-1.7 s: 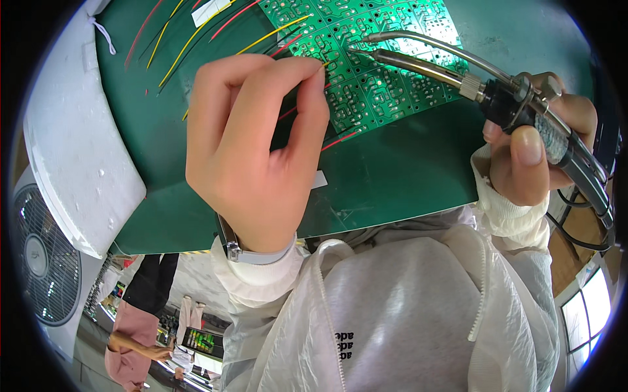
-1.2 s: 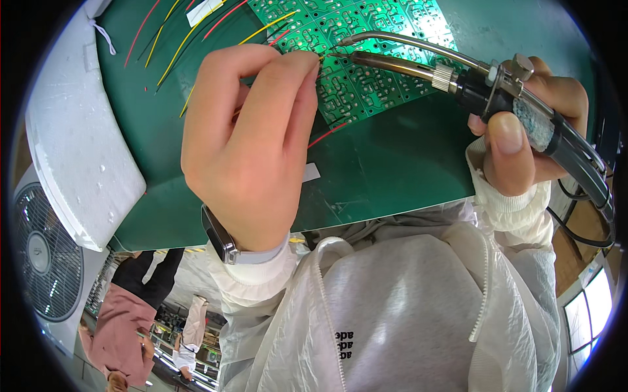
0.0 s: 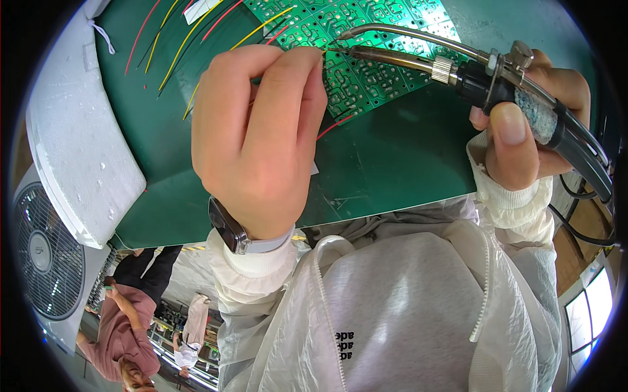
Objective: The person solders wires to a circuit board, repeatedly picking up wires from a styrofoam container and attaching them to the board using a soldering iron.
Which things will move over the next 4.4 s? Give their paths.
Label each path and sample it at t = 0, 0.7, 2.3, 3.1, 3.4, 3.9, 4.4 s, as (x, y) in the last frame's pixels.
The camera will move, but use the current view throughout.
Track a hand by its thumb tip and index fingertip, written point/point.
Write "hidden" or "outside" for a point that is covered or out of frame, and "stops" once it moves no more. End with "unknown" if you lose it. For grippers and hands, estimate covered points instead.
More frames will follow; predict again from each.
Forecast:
soldering iron with solder feeder: (491, 88) (488, 92) (540, 59) (553, 63) (540, 89) (509, 103) (498, 105)
yellow wire: (325, 50) (326, 47) (234, 92) stops
yellow wire: hidden hidden hidden hidden (274, 93) (311, 67) (271, 93)
right hand: (470, 104)/(527, 69) (487, 120)/(523, 63) (530, 59)/(552, 54) (541, 68)/(564, 60) (534, 105)/(558, 85) (507, 129)/(535, 85) (496, 130)/(527, 83)

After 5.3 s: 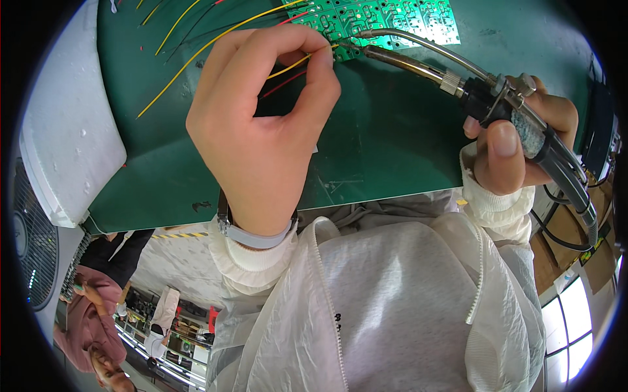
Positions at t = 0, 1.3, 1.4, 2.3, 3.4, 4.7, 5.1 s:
yellow wire: (286, 69) (291, 67) (292, 68) (266, 74) (332, 150) stops
left hand: (320, 54)/(313, 44) (325, 57)/(326, 44) (330, 66)/(331, 53) (299, 41)/(276, 31) (138, 85)/(126, 82) unknown
right hand: (489, 123)/(523, 90) (473, 134)/(515, 94) (480, 127)/(515, 95) unknown

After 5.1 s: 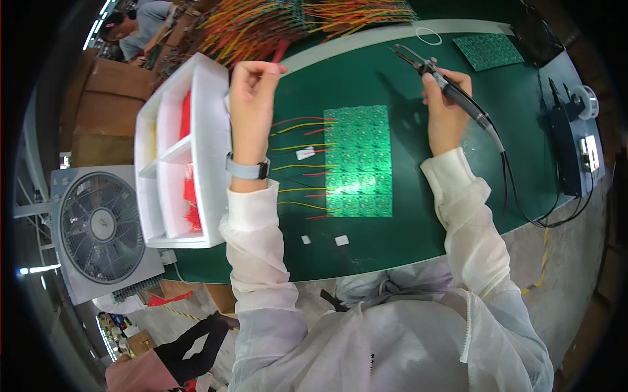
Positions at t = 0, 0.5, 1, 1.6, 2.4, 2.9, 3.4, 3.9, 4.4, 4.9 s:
soldering iron with solder feeder: (446, 84) (441, 80) (431, 84) (430, 85) (428, 129) (469, 85) (422, 92) (416, 102) (417, 114) (417, 116)
green circuit board: (358, 162) (358, 162) (358, 162) (358, 162) (375, 165) stops
small bunch of red wires: (280, 54) (314, 119) (304, 124) (301, 124) (334, 133) (329, 129) (311, 124) (293, 117) (322, 127) (321, 127)
left hand: (275, 65)/(272, 67) (313, 124)/(311, 125) (305, 127)/(303, 127) (303, 127)/(298, 131) (334, 135)/(329, 134) (327, 133)/(325, 128) (306, 127)/(312, 126) (293, 126)/(298, 123) (330, 132)/(328, 127) (327, 132)/(328, 125)
right hand: (425, 76)/(437, 73) (423, 74)/(436, 72) (416, 84)/(433, 79) (421, 84)/(436, 80) (425, 132)/(437, 124) (467, 91)/(475, 82) (414, 94)/(429, 89) (411, 105)/(422, 97) (409, 115)/(427, 104) (411, 118)/(429, 106)

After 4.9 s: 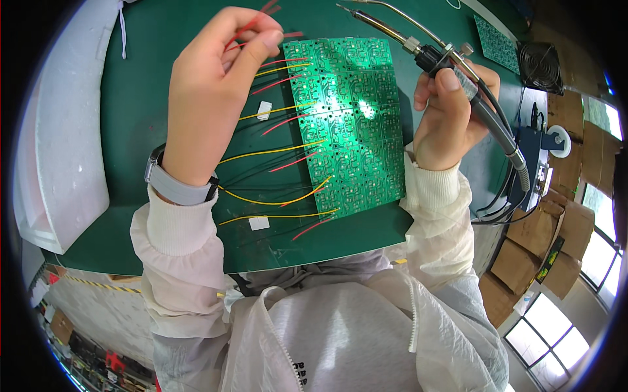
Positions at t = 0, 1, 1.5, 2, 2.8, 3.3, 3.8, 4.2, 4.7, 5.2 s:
soldering iron with solder feeder: (444, 69) (430, 133) (420, 135) (417, 134) (415, 132) (453, 129) (458, 142) (440, 162) (429, 162) (424, 166)
small bunch of red wires: (263, 24) (289, 82) (287, 84) (287, 84) (292, 82) (291, 69) (224, 82) (230, 125) (285, 138) (288, 136)
red wire: hidden (276, 93) (276, 98) (277, 98) (280, 100) (301, 97) stops
left hand: (273, 34)/(274, 26) (291, 94)/(288, 83) (293, 97)/(288, 85) (292, 98)/(287, 86) (294, 96)/(291, 87) (303, 85)/(303, 75) (227, 104)/(231, 70) (242, 143)/(245, 126) (299, 136)/(298, 133) (300, 133)/(303, 129)
right hand: (442, 68)/(459, 65) (433, 140)/(451, 127) (418, 140)/(441, 128) (417, 138)/(439, 129) (415, 137)/(436, 129) (466, 131)/(471, 126) (465, 142)/(473, 137) (449, 171)/(455, 157) (438, 174)/(449, 159) (434, 175)/(445, 161)

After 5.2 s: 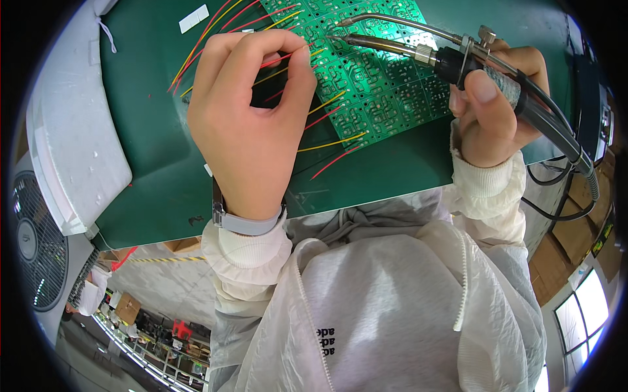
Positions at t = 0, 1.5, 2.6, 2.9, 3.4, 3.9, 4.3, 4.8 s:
soldering iron with solder feeder: (464, 69) (453, 70) (482, 69) (490, 99) (486, 115) (481, 114) (474, 119) (469, 119)
small bunch of red wires: (280, 59) (279, 55) (168, 102) (202, 107) (268, 123) (306, 86) (322, 89) (327, 83)
red wire: hidden (288, 52) (215, 68) stops
left hand: (296, 54)/(294, 47) (308, 49)/(301, 43) (159, 106)/(151, 88) (182, 136)/(171, 124) (300, 100)/(306, 83) (308, 90)/(308, 83) (318, 94)/(316, 84) (320, 91)/(319, 80)
right hand: (479, 78)/(493, 64) (465, 84)/(480, 67) (499, 87)/(509, 63) (505, 115)/(515, 93) (492, 130)/(511, 109) (495, 130)/(509, 107) (492, 133)/(508, 107) (479, 133)/(497, 109)

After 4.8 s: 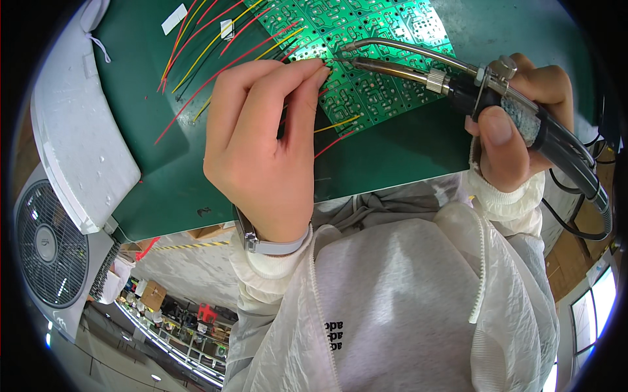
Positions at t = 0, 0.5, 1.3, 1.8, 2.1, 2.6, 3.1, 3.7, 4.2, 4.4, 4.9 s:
soldering iron with solder feeder: (479, 96) (478, 96) (474, 96) (474, 96) (527, 82) (509, 77) (519, 56) (512, 45) (515, 44) (520, 42) (511, 53)
green circuit board: (355, 34) (355, 34) (355, 34) (355, 34) (355, 34) outside stops
small bunch of red wires: (324, 65) (325, 64) (324, 64) (328, 66) (329, 66) (198, 112) stops
left hand: (309, 75)/(304, 64) (309, 76)/(304, 65) (308, 78)/(304, 64) (312, 80)/(307, 66) (318, 81)/(310, 65) (358, 88)/(306, 18) unknown
right hand: (490, 112)/(512, 85) (489, 114)/(513, 83) (488, 117)/(507, 82) (478, 119)/(494, 84) (554, 118)/(551, 81) (532, 88)/(532, 79) (521, 55)/(527, 52) (516, 40)/(523, 46) (515, 38)/(522, 46) (520, 34)/(525, 44) (524, 67)/(531, 55)

